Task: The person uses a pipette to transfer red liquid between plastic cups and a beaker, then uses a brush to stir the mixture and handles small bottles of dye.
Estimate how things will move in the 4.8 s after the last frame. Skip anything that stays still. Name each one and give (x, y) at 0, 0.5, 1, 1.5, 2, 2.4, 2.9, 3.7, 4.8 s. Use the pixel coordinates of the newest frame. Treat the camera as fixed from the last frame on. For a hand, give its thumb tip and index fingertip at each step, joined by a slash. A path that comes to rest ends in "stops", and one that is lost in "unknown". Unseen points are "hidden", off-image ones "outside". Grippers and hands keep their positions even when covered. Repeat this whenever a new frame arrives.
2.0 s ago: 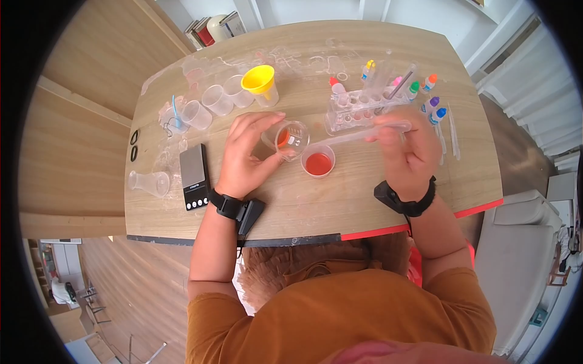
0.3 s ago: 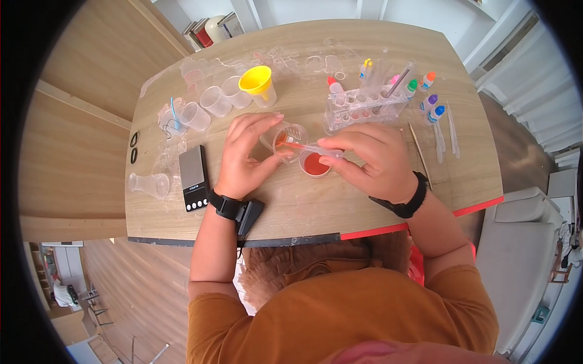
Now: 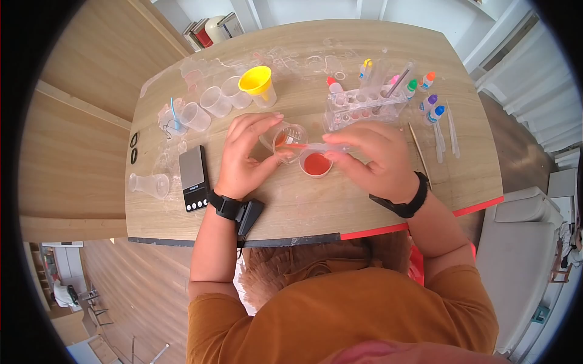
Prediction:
clear plastic pipette: (315, 147) (353, 140) (343, 146) (342, 145) (326, 141) (314, 145) (313, 147) (350, 140) (340, 148)
right hand: (331, 156)/(330, 142) (368, 124)/(371, 122) (356, 130)/(365, 131) (356, 131)/(362, 130) (341, 146)/(341, 132) (332, 155)/(330, 145) (329, 157)/(327, 145) (363, 138)/(362, 128) (351, 134)/(362, 135)

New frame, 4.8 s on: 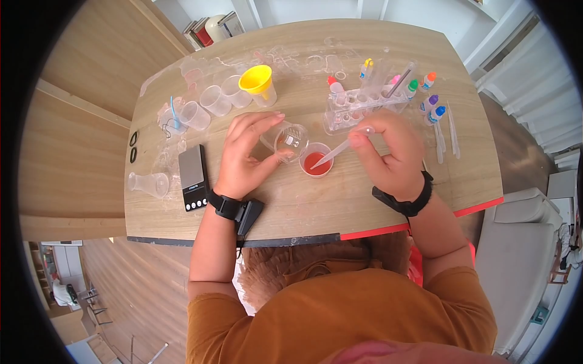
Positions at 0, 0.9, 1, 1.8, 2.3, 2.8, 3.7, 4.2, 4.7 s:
clear plastic pipette: (341, 148) (315, 145) (314, 144) (317, 145) (357, 140) (350, 145) (322, 144) (313, 145) (319, 146)
right hand: (352, 134)/(364, 135) (333, 156)/(329, 146) (334, 156)/(330, 147) (332, 158)/(329, 141) (370, 130)/(374, 127) (357, 132)/(370, 130) (335, 154)/(332, 140) (334, 160)/(329, 148) (333, 157)/(330, 143)

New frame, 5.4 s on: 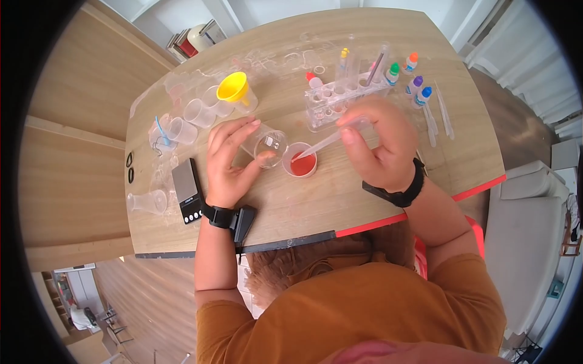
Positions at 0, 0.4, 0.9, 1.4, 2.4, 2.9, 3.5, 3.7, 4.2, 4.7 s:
clear plastic pipette: (328, 140) (321, 142) (316, 133) (293, 145) (325, 135) (322, 142) (321, 138) (299, 143) (290, 144) (303, 143)
right hand: (342, 128)/(347, 124) (328, 129)/(340, 128) (330, 136)/(332, 123) (312, 153)/(306, 143) (336, 129)/(336, 119) (329, 129)/(340, 127) (332, 137)/(332, 125) (315, 149)/(309, 136) (313, 155)/(306, 144) (316, 148)/(313, 137)

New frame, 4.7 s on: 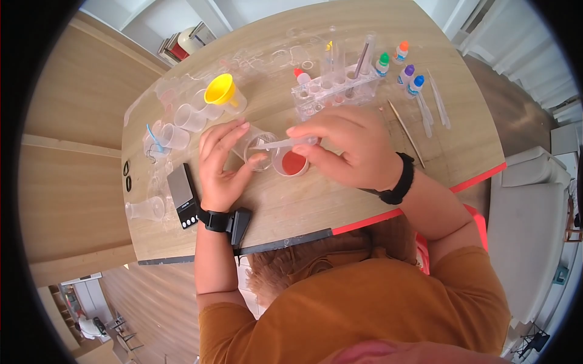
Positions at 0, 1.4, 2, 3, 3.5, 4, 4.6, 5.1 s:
small clear glass beaker: hidden (257, 132) (257, 132) (257, 132) (268, 132) (274, 149) stops
plastic cup of red liquid: (291, 161) (291, 161) (291, 161) (254, 164) (260, 171) (255, 177) (243, 164) (242, 148)
clear plastic pipette: (288, 143) (297, 137) (297, 136) (278, 160) (283, 155) (281, 158) (274, 159) (269, 150)
right hand: (302, 147)/(298, 136) (303, 132)/(306, 122) (296, 137)/(304, 125) (290, 168)/(280, 152) (290, 164)/(273, 154) (291, 161)/(277, 155) (294, 170)/(275, 151) (294, 159)/(287, 148)

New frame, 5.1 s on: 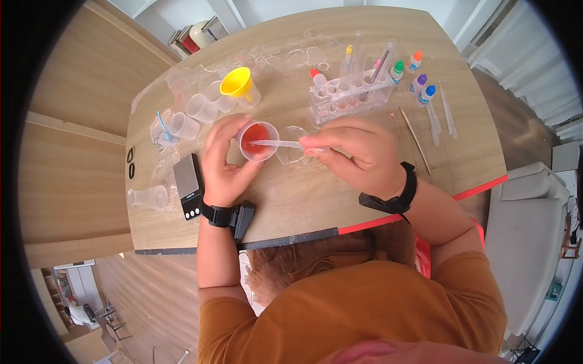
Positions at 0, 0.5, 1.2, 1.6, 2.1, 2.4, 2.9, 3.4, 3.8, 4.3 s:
clear plastic pipette: (288, 144) (292, 144) (308, 118) (322, 109) (323, 117) (322, 120) (334, 115) (296, 137) stops
right hand: (312, 155)/(306, 143) (310, 158)/(300, 140) (340, 105)/(327, 95) (355, 93)/(346, 85) (338, 110)/(340, 104) (333, 115)/(339, 109) (361, 100)/(356, 93) (315, 145)/(308, 130) stops

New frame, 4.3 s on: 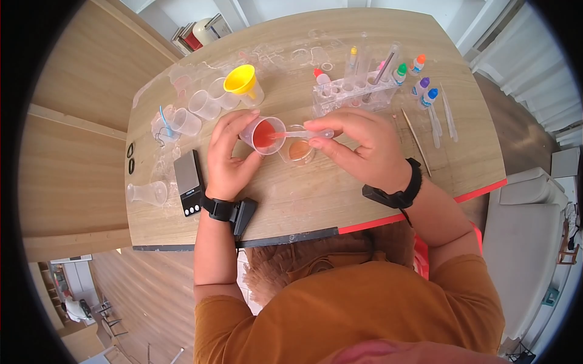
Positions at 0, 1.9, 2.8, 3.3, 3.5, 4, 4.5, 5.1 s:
clear plastic pipette: (301, 135) (320, 128) (299, 138) (301, 137) (300, 137) (306, 133) (328, 117) (329, 118)
right hand: (318, 144)/(310, 127) (333, 119)/(335, 116) (318, 147)/(312, 135) (317, 146)/(310, 133) (315, 149)/(310, 130) (319, 142)/(314, 124) (353, 106)/(348, 97) (340, 113)/(344, 107)

